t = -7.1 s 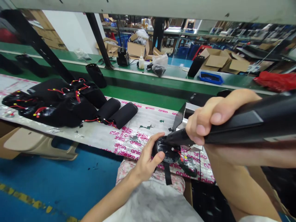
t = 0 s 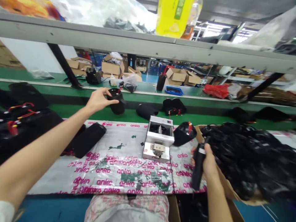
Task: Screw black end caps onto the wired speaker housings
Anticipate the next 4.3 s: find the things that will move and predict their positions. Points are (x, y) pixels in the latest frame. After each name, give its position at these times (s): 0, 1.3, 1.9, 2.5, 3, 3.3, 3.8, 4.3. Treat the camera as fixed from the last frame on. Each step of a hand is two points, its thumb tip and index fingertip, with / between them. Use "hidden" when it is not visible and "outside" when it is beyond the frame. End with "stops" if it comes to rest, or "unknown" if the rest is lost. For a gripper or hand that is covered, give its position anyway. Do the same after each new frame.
black electric screwdriver: (199, 165) (187, 163) stops
black cylindrical speaker housing: (117, 101) (97, 103) stops
black cylindrical speaker housing: (147, 111) (133, 112) (127, 171) (127, 171) (130, 169) (130, 169) (127, 166) (123, 168)
black end cap with strap: hidden (205, 174) (152, 178) (153, 163) (156, 146) (152, 149) (154, 152) (137, 162)
left hand: (120, 102)/(109, 99) (139, 124)/(134, 101) (138, 183)/(117, 156) (142, 166)/(144, 163) (143, 162)/(141, 162) (143, 161)/(142, 161) (142, 160)/(141, 163) (126, 156)/(128, 153)
right hand: (199, 144)/(189, 151) (214, 182)/(212, 178) (151, 188)/(152, 185) (162, 160)/(152, 154) (164, 148)/(154, 135) (161, 150)/(148, 138) (160, 162)/(153, 142) (125, 183)/(142, 145)

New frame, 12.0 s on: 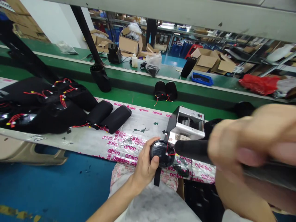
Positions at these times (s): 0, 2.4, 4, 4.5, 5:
black electric screwdriver: (236, 159) outside hidden (248, 155) (237, 138)
left hand: (158, 156)/(158, 140) (166, 158)/(167, 142) (163, 150)/(167, 152) (163, 150)/(165, 152) (167, 144)/(170, 154)

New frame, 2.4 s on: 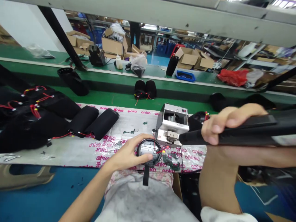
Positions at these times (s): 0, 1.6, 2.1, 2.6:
black electric screwdriver: (245, 133) hidden (199, 142) (190, 128)
left hand: (154, 156)/(154, 140) (150, 148)/(153, 150) (150, 148)/(151, 150) (153, 142)/(157, 151)

